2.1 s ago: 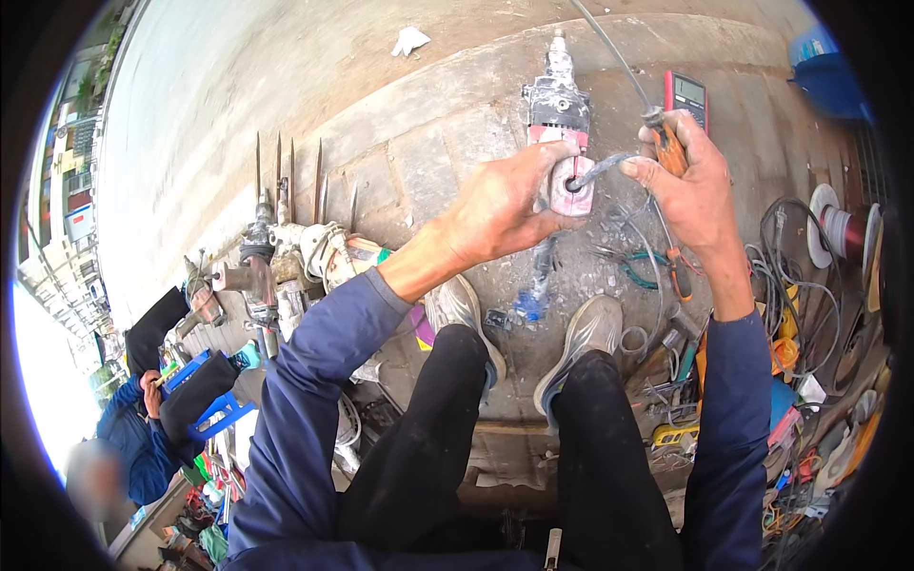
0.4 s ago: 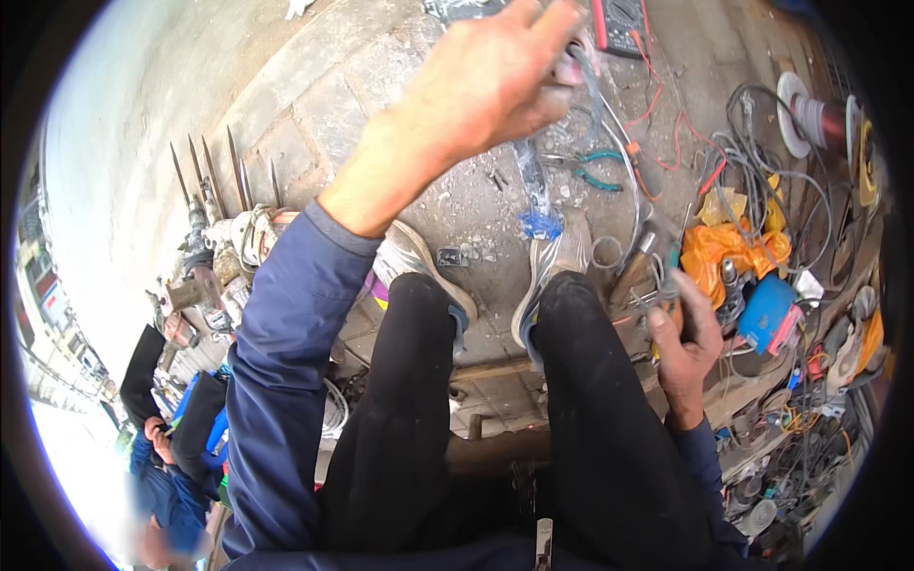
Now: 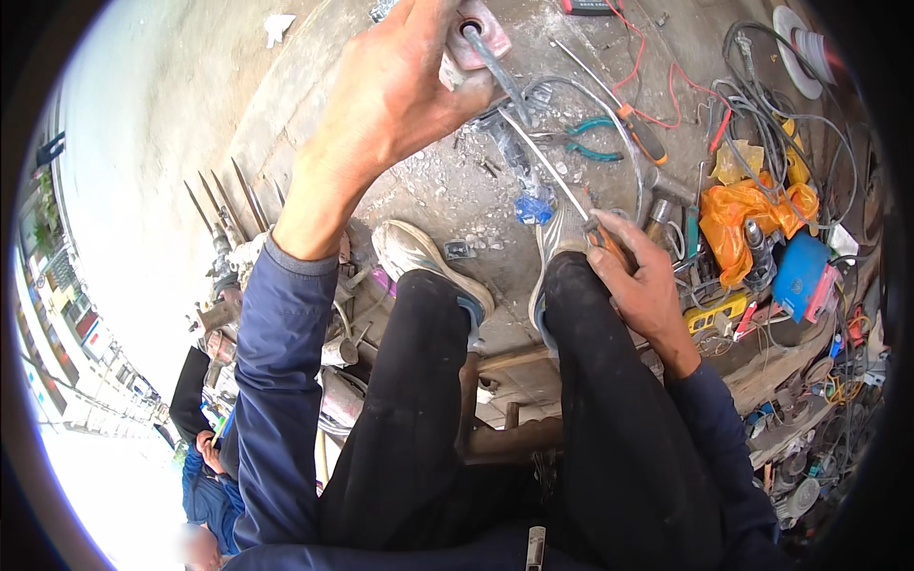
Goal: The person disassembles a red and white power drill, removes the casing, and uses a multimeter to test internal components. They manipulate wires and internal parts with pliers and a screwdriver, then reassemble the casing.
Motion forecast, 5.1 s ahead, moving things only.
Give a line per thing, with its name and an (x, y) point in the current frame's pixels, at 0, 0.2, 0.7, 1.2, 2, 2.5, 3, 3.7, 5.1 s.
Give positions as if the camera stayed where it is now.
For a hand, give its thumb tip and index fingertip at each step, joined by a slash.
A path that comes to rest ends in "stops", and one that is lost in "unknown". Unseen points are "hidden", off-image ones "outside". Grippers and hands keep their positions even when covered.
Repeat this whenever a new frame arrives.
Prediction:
red and white power drill: (460, 60) (461, 64) (469, 56) (465, 54) (462, 55) (477, 45) (484, 37) (489, 34) (493, 36)
long flathead screwdriver with orange and black handle: (576, 204) (569, 203) (567, 190) (567, 188) (566, 183) (566, 182) (562, 184) (551, 183) (584, 164)
left hand: (485, 86)/outside (483, 89)/outside (479, 67)/outside (493, 56)/outside (490, 59)/outside (508, 49)/outside (513, 45)/outside (523, 49)/outside (523, 56)/outside
right hand: (597, 257)/(596, 219) (590, 244)/(585, 210) (597, 223)/(583, 204) (595, 224)/(584, 205) (601, 217)/(584, 201) (594, 210)/(583, 194) (594, 208)/(562, 202) (576, 193)/(542, 206) (600, 194)/(592, 180)

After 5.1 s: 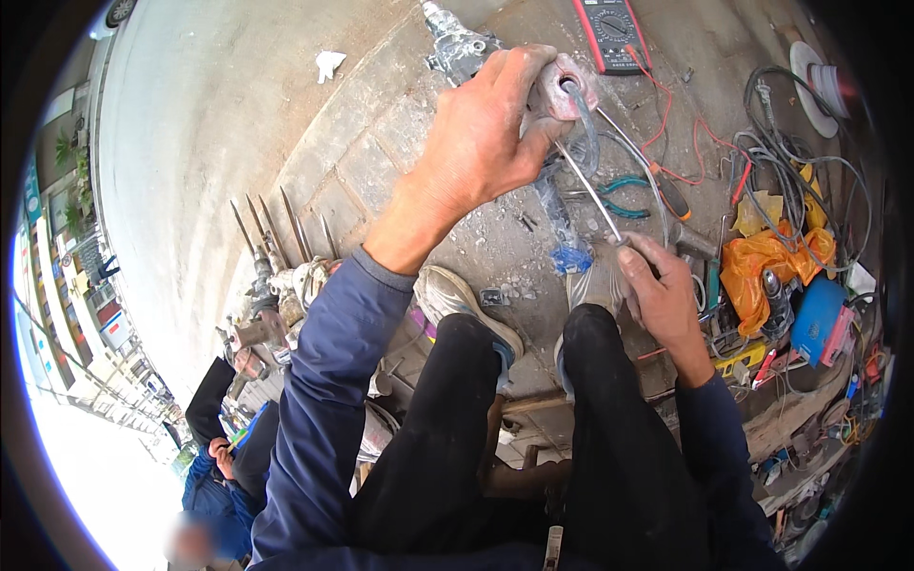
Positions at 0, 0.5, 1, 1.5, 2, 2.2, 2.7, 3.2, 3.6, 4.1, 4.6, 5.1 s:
red and white power drill: (531, 108) (536, 101) (537, 102) (529, 103) (528, 99) (503, 86) (493, 81) (486, 97) (473, 110) (461, 106) (475, 116) (488, 114)
long flathead screwdriver with orange and black handle: (610, 224) (622, 227) (610, 218) (607, 206) (610, 209) (641, 245) (712, 196) (581, 11) (550, 14) (520, 19) outside (600, 8)
left hand: (557, 126)/(550, 57) (564, 126)/(550, 56) (567, 125)/(551, 58) (560, 127)/(543, 62) (565, 126)/(546, 60) (562, 127)/(544, 64) (568, 121)/(550, 62) (565, 114)/(541, 62) (534, 137)/(514, 79) (531, 151)/(497, 91) (502, 137)/(551, 151) (523, 111)/(550, 108)
right hand: (623, 252)/(617, 238) (643, 240)/(608, 249) (624, 238)/(599, 235) (621, 229)/(598, 223) (619, 237)/(617, 215) (656, 288)/(659, 255) (733, 235)/(725, 210) (575, 52)/(579, 50) (556, 76)/(563, 74) (530, 87)/(533, 79) (529, 91)/(527, 77) (590, 62)/(581, 55)

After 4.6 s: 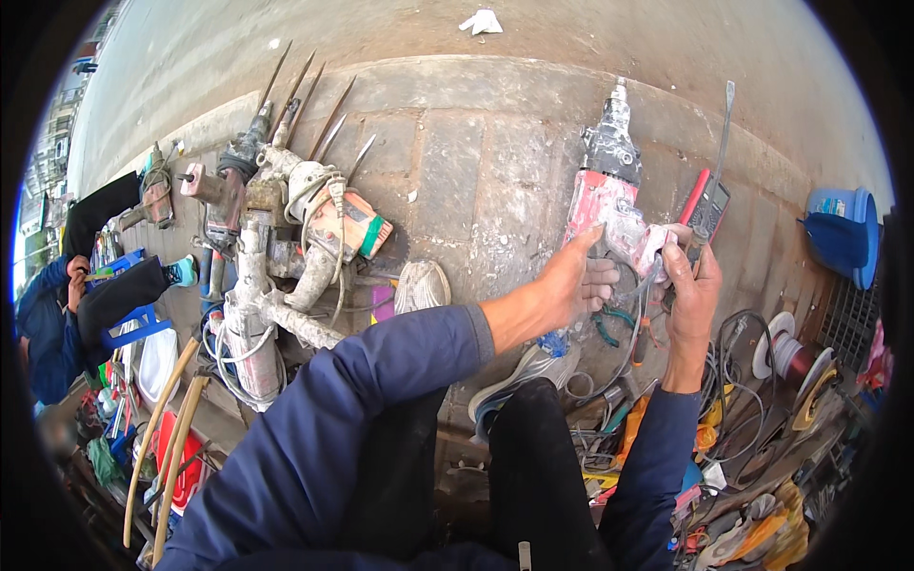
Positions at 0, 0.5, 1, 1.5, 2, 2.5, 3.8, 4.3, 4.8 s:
red and white power drill: (604, 207) (609, 212) (602, 202) (555, 180) (547, 192) stops
long flathead screwdriver with orange and black handle: (715, 183) (736, 240) (746, 230) (645, 266) (598, 273) (589, 314) (607, 304) stops
left hand: (599, 233)/(613, 267) (632, 235)/(643, 246) (652, 218)/(654, 225) (573, 245)/(575, 245) (570, 265)/(553, 261) (552, 273)/(518, 258) (554, 245)/(532, 240) (550, 244)/(525, 236) (544, 255)/(524, 237)
right hand: (670, 245)/(668, 230) (702, 258)/(698, 245) (709, 240)/(702, 228) (606, 289)/(607, 281) (560, 313)/(567, 303) (576, 351)/(590, 339) (608, 345)/(616, 324) (610, 344)/(616, 322) (613, 335)/(619, 316)

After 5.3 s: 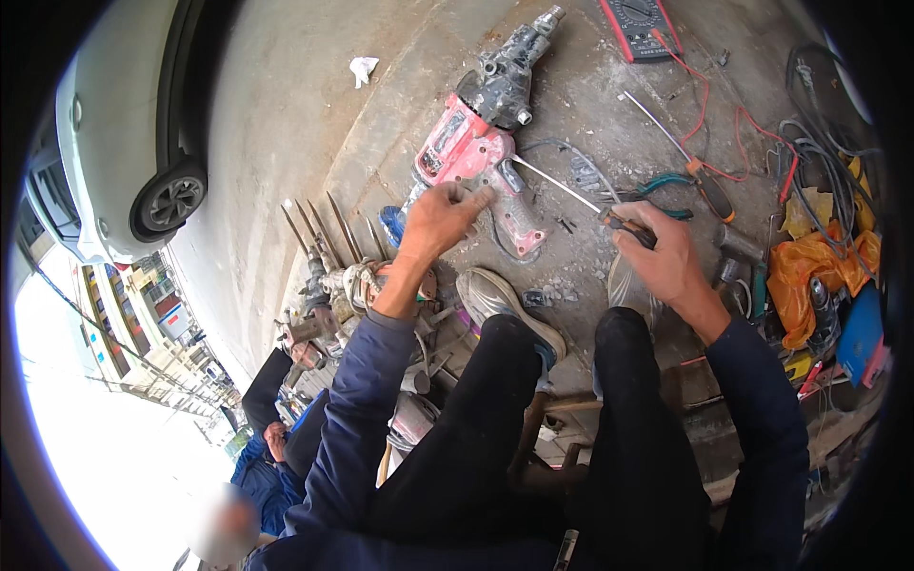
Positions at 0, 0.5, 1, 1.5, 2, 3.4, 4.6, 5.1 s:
red and white power drill: (468, 146) (470, 143) (461, 137) (462, 136) (465, 137) (488, 141) (490, 143) (476, 149)
long flathead screwdriver with orange and black handle: (591, 207) (568, 212) (542, 194) (530, 192) (539, 186) (654, 156) stops
left hand: (490, 194)/(468, 214) (441, 86)/(443, 105) (431, 84)/(434, 109) (432, 88)/(438, 109) (434, 87)/(443, 102) (501, 111)/(472, 101) (494, 112)/(463, 101) (467, 99)/(456, 95)
right hand: (620, 235)/(617, 212) (591, 247)/(585, 241) (576, 224)/(557, 206) (557, 216)/(547, 202) (565, 212)/(552, 192) (506, 141)/(526, 149) (505, 151)/(523, 150) (740, 252)/(758, 249)

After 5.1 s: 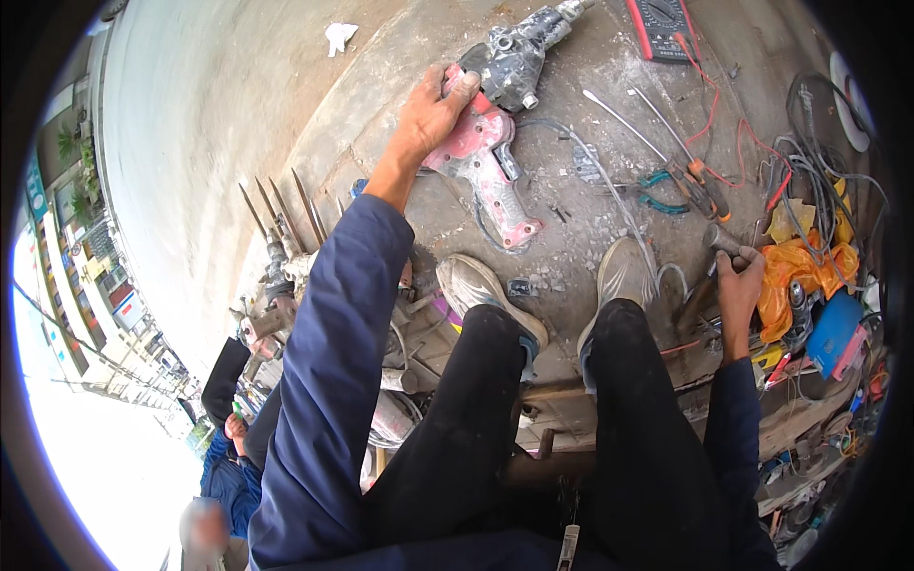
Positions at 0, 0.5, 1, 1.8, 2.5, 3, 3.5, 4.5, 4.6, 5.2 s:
hammer with wooden handle: (718, 271) (712, 270) (787, 263) (580, 168) (562, 177) (594, 171) (549, 180) (631, 180) (642, 182) (669, 197)
left hand: (475, 74)/(456, 69) (467, 63)/(444, 76) (465, 65)/(445, 82) (471, 66)/(448, 86) (461, 63)/(444, 85) (469, 69)/(446, 88) (467, 70)/(443, 92) (472, 75)/(445, 94) (474, 75)/(448, 95) (444, 173)/(447, 169)
right hand: (726, 252)/(742, 250) (706, 262)/(719, 263) (794, 247)/(783, 226) (569, 150)/(572, 166) (550, 157)/(559, 162) (573, 154)/(581, 160) (540, 165)/(545, 179) (617, 167)/(623, 168) (629, 168)/(638, 167) (675, 199)/(692, 180)

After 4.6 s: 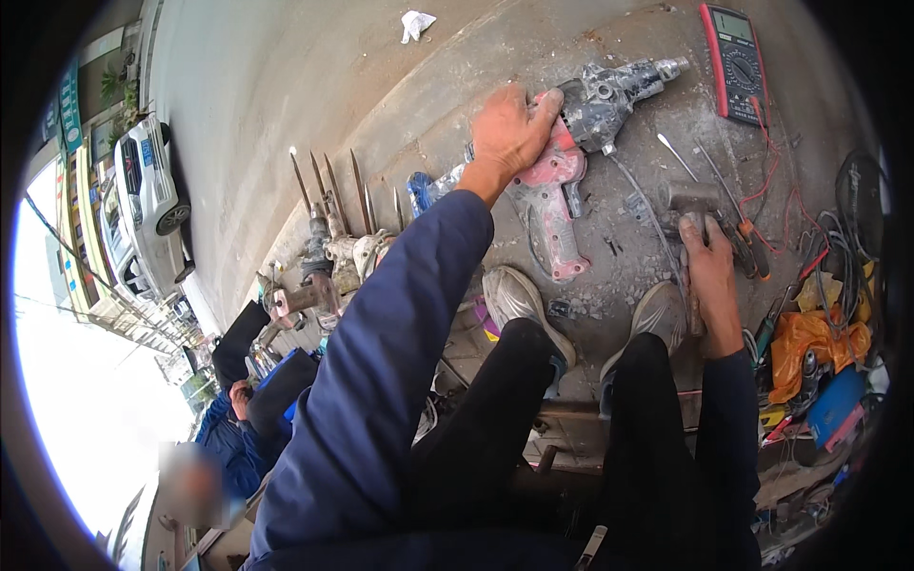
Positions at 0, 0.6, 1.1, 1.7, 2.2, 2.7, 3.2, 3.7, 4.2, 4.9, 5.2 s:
red and white power drill: (553, 154) (545, 149) (535, 149) (534, 153) (539, 147) (545, 148) (542, 141) (553, 145) (560, 141) (564, 139) (583, 142)
hammer with wooden handle: (693, 233) (713, 249) (707, 282) stops
left hand: (556, 97)/(524, 109) (507, 186)/(511, 182) (536, 174)/(535, 185) (537, 174)/(539, 181) (534, 168)/(543, 177) (535, 177)/(540, 179) (528, 172)/(537, 178) (557, 196)/(562, 208) (556, 145)/(531, 137) (596, 164)/(566, 82) (600, 167)/(595, 100)
right hand: (684, 217)/(690, 216) (717, 253)/(736, 237) (567, 159)/(541, 97) (566, 164)/(540, 101) (567, 163)/(542, 99) (609, 153)/(613, 150) (579, 144)/(600, 150) (593, 138)/(612, 140) (572, 108)/(593, 113) (558, 92)/(563, 87) (653, 80)/(648, 74)

